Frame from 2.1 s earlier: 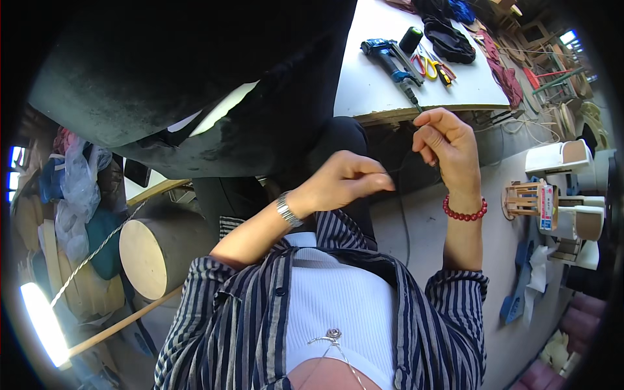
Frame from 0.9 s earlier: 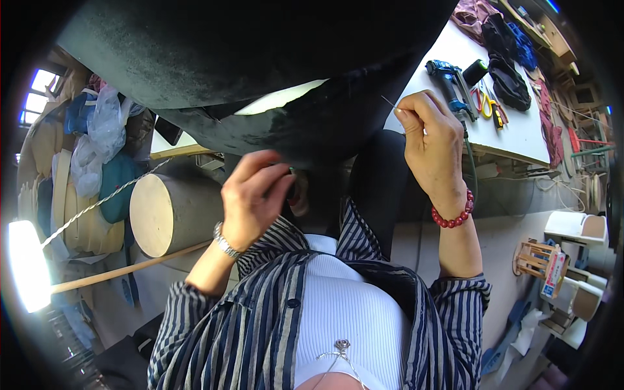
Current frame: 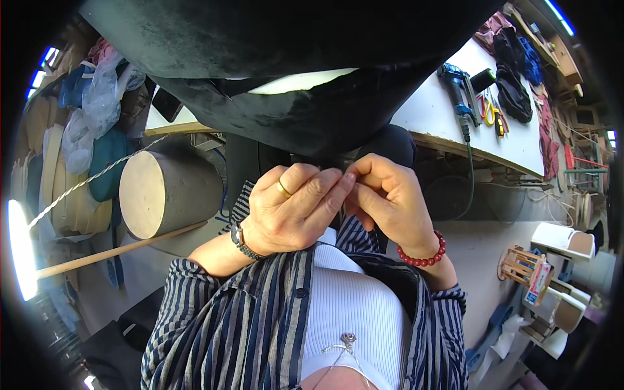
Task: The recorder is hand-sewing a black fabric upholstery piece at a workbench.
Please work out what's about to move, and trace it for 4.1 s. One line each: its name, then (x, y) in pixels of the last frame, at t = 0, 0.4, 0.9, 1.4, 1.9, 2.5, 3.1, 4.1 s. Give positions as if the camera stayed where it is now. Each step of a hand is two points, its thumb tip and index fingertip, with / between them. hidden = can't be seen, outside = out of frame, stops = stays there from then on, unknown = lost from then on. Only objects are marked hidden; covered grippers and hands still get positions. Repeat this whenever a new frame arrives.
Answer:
sewing needle: (367, 145) (322, 173) (363, 144) (362, 134) (360, 129) hidden hidden hidden
left hand: (325, 196)/(348, 174) (307, 174)/(316, 165) (350, 142)/(349, 140) (344, 132)/(341, 133) (343, 131)/(343, 129) (383, 245)/(384, 239) (135, 190)/(139, 176) (312, 255)/(311, 253)
right hand: (352, 185)/(346, 182) (382, 118)/(394, 106) (365, 130)/(368, 126) (381, 130)/(380, 132) (393, 148)/(392, 151) (403, 224)/(404, 224) (532, 261)/(530, 258) (327, 269)/(344, 257)

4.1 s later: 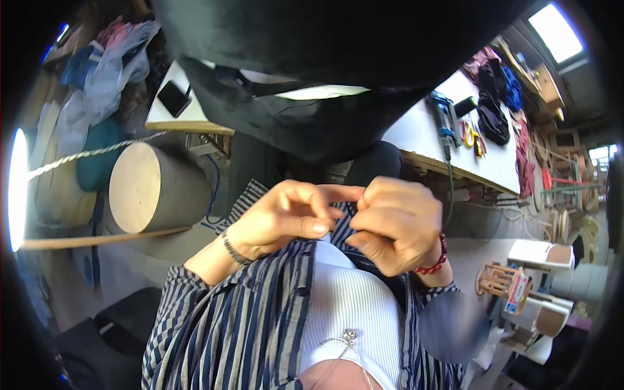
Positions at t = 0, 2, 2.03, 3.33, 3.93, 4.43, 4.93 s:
sewing needle: hidden hidden hidden hidden (203, 172) (244, 186) (213, 173)
black sewing thread: hidden hidden hidden hidden hidden (234, 160) (210, 154)
left hand: (328, 230)/(328, 226) (220, 174)/(214, 171) (216, 175)/(211, 171) (195, 169)/(191, 162) (207, 180)/(201, 166) (223, 180)/(207, 175) (208, 166)/(197, 169)
right hand: (345, 236)/(360, 225) (272, 233)/(279, 232) (272, 268)/(274, 264) (267, 368)/(259, 347) (234, 227)/(232, 214) (234, 161)/(237, 158) (224, 161)/(226, 156)

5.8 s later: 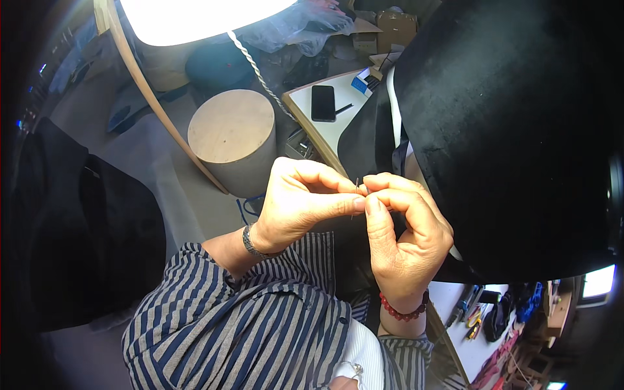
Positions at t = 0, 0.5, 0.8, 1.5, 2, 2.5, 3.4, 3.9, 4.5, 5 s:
sewing needle: (355, 195) (359, 188) (358, 188) (358, 184) (376, 196) (382, 200) stops
left hand: (357, 203)/(357, 189) (358, 200)/(356, 187) (357, 200)/(355, 187) (358, 195)/(354, 184) (375, 208)/(370, 197) (380, 212)/(377, 200) stops
right hand: (371, 199)/(376, 196) (367, 193)/(371, 191) (364, 193)/(368, 190) (363, 190)/(367, 190) (380, 202)/(383, 200) (385, 207)/(388, 206) (392, 204)/(388, 204) (387, 207)/(390, 208) (389, 207)/(392, 208) (390, 205)/(389, 203)

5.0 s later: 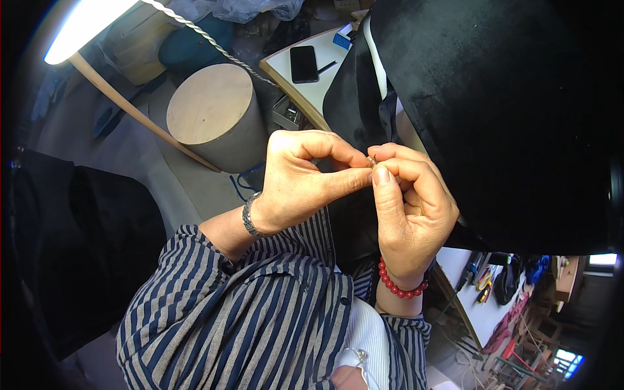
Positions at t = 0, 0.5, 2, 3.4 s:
sewing needle: (372, 162) (376, 164) (384, 214) (487, 265)
black sewing thread: hidden hidden (381, 165) (429, 215)
left hand: (373, 176)/(367, 163) (378, 183)/(370, 168) (344, 111)/(348, 117) (342, 156)/(335, 164)
right hand: (379, 168)/(378, 166) (381, 166)/(382, 166) (393, 185)/(381, 186) (512, 278)/(509, 264)

